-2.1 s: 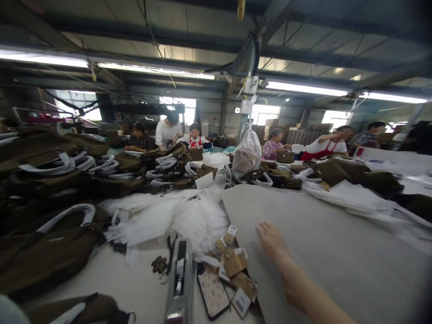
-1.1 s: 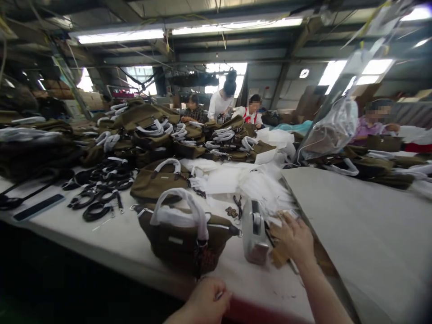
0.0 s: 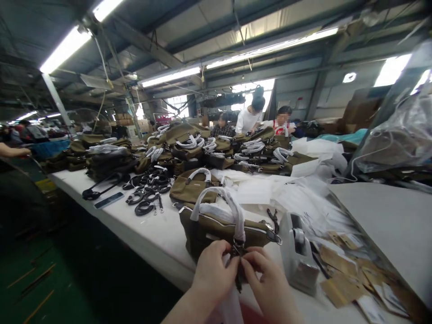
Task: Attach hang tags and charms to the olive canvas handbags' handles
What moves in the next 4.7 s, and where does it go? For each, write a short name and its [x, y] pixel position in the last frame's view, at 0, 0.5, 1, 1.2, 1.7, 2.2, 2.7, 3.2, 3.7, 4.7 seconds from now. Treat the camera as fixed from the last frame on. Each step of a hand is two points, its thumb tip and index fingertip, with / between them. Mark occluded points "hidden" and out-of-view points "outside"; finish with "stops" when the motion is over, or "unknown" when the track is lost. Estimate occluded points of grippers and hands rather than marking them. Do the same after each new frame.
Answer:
olive canvas handbag with wrapped handles: [223, 234] [223, 234] [225, 240] [227, 242] [227, 242] [227, 242] [227, 242] [228, 236] stops
leopard-print charm with ring clasp: [240, 268] [240, 282] [234, 282] [232, 283] [233, 285] [239, 288] [232, 284] [232, 278] [230, 275] [230, 272]
white protective wrapping sheet: [230, 306] [214, 312] [203, 310] [201, 309] [198, 317] [208, 319] [197, 312] [201, 307] [200, 309] [193, 305]
left hand: [234, 258]/[233, 257] [237, 266]/[237, 259] [235, 267]/[233, 258] [235, 268]/[235, 260] [234, 270]/[235, 263] [233, 269]/[237, 268] [233, 273]/[232, 267] [228, 264]/[229, 261] [227, 268]/[231, 258] [224, 260]/[228, 258]
right hand: [245, 259]/[243, 268] [253, 271]/[248, 277] [257, 269]/[250, 268] [254, 268]/[249, 270] [250, 274]/[245, 275] [247, 272]/[238, 274] [244, 276]/[232, 265] [241, 270]/[234, 268] [235, 273]/[228, 265] [236, 270]/[232, 275]

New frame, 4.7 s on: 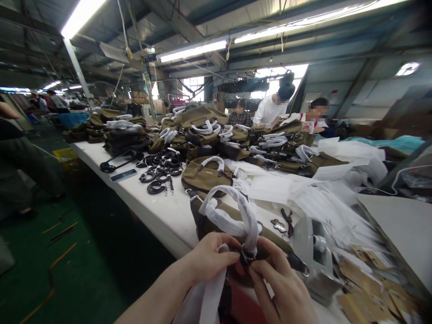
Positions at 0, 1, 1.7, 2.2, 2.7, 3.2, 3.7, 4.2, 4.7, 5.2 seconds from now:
olive canvas handbag with wrapped handles: [242, 231] [242, 231] [243, 237] [244, 233] [245, 232] [244, 235] [244, 233] [244, 242] [249, 242] [250, 245]
leopard-print charm with ring clasp: [245, 269] [249, 274] [259, 268] [252, 270] [257, 278] [257, 280] [256, 273] [271, 275] stops
white protective wrapping sheet: [208, 297] [228, 304] [237, 285] [225, 294] [229, 300] [234, 302] [237, 300] [233, 272] [235, 274] [230, 280]
left hand: [245, 259]/[247, 256] [244, 260]/[250, 262] [233, 229]/[237, 236] [234, 248]/[242, 249] [252, 258]/[252, 255] [245, 263]/[255, 268] [253, 263]/[262, 264] [250, 230]/[252, 240] [263, 236]/[275, 238] [263, 247]/[259, 248]
right hand: [257, 271]/[250, 275] [255, 266]/[247, 263] [262, 261]/[258, 249] [255, 256]/[252, 260] [257, 257]/[254, 263] [253, 256]/[249, 262] [256, 253]/[255, 265] [292, 255]/[287, 242] [293, 254]/[287, 243] [289, 256]/[288, 250]

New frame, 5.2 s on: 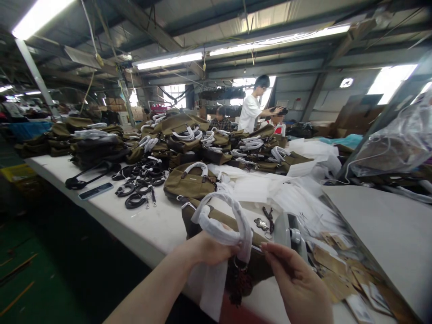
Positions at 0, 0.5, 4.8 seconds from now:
left hand: [242, 249]/[238, 251] [243, 262]/[227, 258] unknown
right hand: [266, 254]/[266, 248] [258, 266]/[255, 269] [249, 273]/[243, 277]

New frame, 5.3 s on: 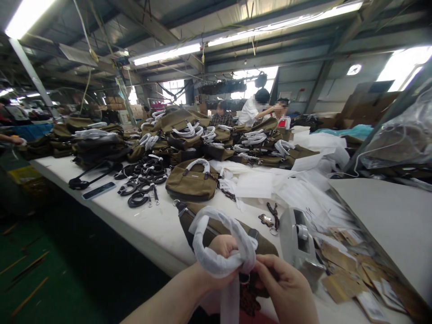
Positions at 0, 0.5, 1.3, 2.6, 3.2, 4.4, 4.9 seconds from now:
olive canvas handbag with wrapped handles: [228, 247] [239, 243] [239, 243] [239, 243] [239, 243] [229, 238] [232, 237]
leopard-print charm with ring clasp: [248, 297] [245, 276] [260, 285] [261, 295] hidden hidden [223, 310]
white protective wrapping sheet: [227, 302] [218, 303] outside [258, 303] [242, 299] [233, 302] [236, 293]
left hand: [255, 257]/[249, 270] [222, 271]/[217, 264] outside/[235, 282] [262, 280]/[258, 262] [245, 280]/[251, 262] [228, 254]/[231, 263] [234, 261]/[229, 275]
right hand: [252, 260]/[247, 265] [240, 282]/[248, 296] [256, 266]/[252, 285] unknown

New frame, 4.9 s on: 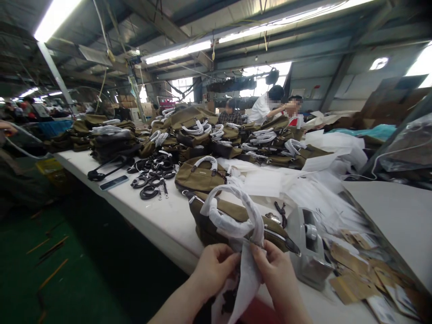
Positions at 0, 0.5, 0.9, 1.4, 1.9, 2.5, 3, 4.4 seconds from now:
leopard-print charm with ring clasp: [231, 293] [237, 278] [232, 304] [231, 305] hidden hidden hidden hidden
white protective wrapping sheet: [243, 281] [248, 282] [248, 285] [246, 284] [246, 268] [250, 269] [251, 257] [251, 260]
left hand: [241, 251]/[236, 264] [234, 250]/[233, 275] [248, 257]/[251, 263] [247, 261]/[251, 266] [243, 257]/[247, 256] [244, 260]/[250, 256] [247, 273]/[247, 262] [257, 254]/[255, 267]
right hand: [250, 244]/[248, 253] [251, 246]/[247, 257] [246, 249]/[246, 260] [246, 251]/[246, 259] [247, 246]/[246, 258] [247, 246]/[246, 254] [248, 257]/[240, 258] [257, 253]/[253, 270]

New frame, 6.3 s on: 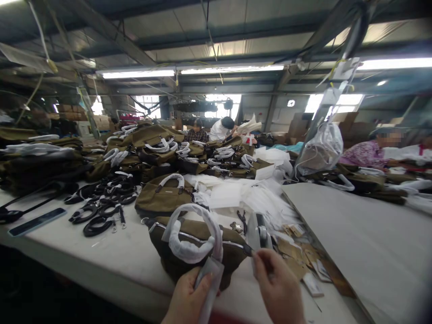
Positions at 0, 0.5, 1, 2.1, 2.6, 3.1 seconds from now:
white protective wrapping sheet: [209, 283] [209, 285] [208, 286] [198, 306] [207, 303] [203, 296]
piece of clear tape: [256, 251] [266, 249] [254, 259] [213, 265] [213, 266] hidden
right hand: [254, 253]/[255, 256] [268, 249]/[268, 257] [254, 275]/[255, 289] [213, 267]/[224, 293] [219, 269]/[218, 268] [216, 268]/[219, 275]

